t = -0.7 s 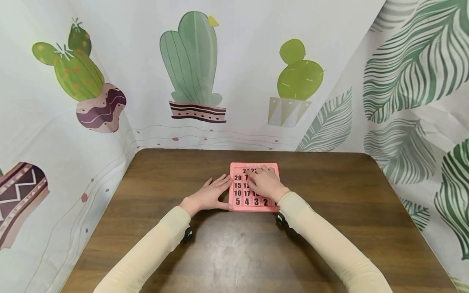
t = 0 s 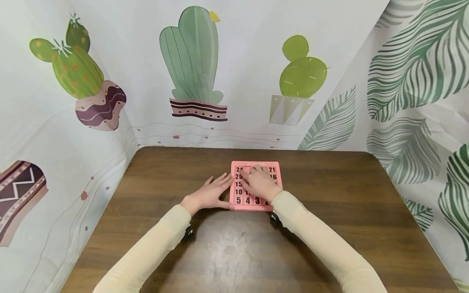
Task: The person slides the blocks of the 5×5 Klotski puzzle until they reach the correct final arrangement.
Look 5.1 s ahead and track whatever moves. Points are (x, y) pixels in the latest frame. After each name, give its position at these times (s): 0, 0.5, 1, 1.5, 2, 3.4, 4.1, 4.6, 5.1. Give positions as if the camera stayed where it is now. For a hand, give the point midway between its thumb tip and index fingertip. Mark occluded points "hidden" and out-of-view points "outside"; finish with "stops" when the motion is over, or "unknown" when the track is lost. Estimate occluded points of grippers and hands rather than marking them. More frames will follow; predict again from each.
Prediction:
right hand: (241, 177) (250, 175) (254, 176) (248, 176) (260, 175) (267, 175) (276, 177) (268, 177) (275, 182)

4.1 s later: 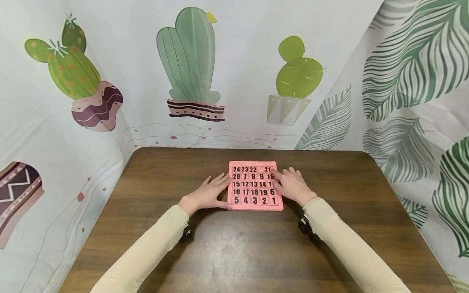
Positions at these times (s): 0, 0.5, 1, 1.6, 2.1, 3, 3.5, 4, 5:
right hand: (273, 176) (266, 176) (273, 181) (274, 185) (273, 182) (274, 186) (276, 188) (274, 183) (278, 202)

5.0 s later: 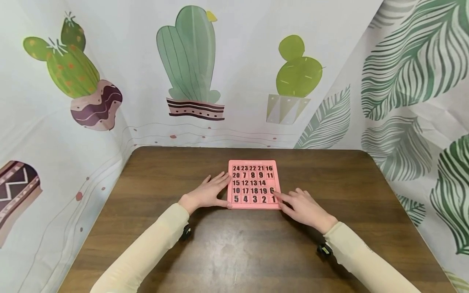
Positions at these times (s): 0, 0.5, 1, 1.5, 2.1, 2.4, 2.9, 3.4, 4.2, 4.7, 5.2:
pink tile 1: (273, 199) (273, 199) (273, 199) (273, 200) (273, 199) (273, 195) (271, 191) stops
right hand: (277, 201) (276, 196) (276, 193) (279, 205) (280, 208) (279, 205) (278, 200) (272, 202) (275, 208) (266, 207) (262, 207)

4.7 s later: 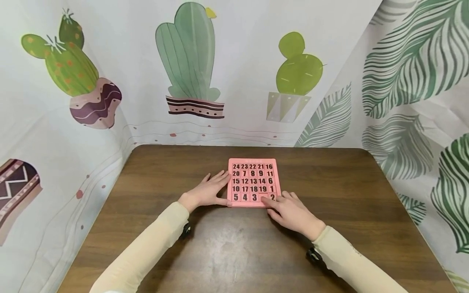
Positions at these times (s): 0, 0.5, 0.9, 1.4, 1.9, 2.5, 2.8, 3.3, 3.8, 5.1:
pink tile 3: (254, 197) (257, 197) (264, 197) stops
pink tile 4: (245, 197) (245, 197) (245, 197) (245, 197) (247, 196) (254, 197) stops
right hand: (266, 206) (262, 205) (270, 205) (257, 206) (251, 205) (261, 205) (255, 205) (242, 205) (249, 205) (241, 199)

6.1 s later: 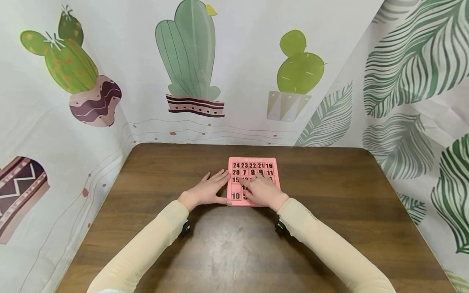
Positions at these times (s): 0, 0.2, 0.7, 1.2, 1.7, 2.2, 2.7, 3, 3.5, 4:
right hand: (241, 185) (241, 185) (241, 191) (241, 183) (240, 178) (241, 187) (240, 174) (239, 172) (239, 176) (239, 178)

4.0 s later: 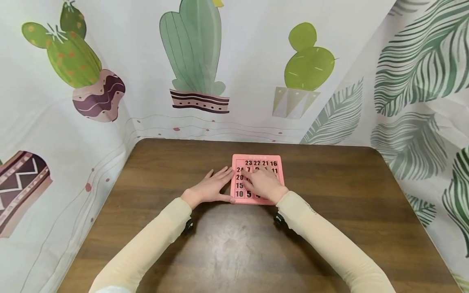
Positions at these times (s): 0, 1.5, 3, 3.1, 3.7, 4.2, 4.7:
right hand: (243, 176) (243, 170) (254, 170) (257, 170) (265, 171) (258, 170) (274, 169)

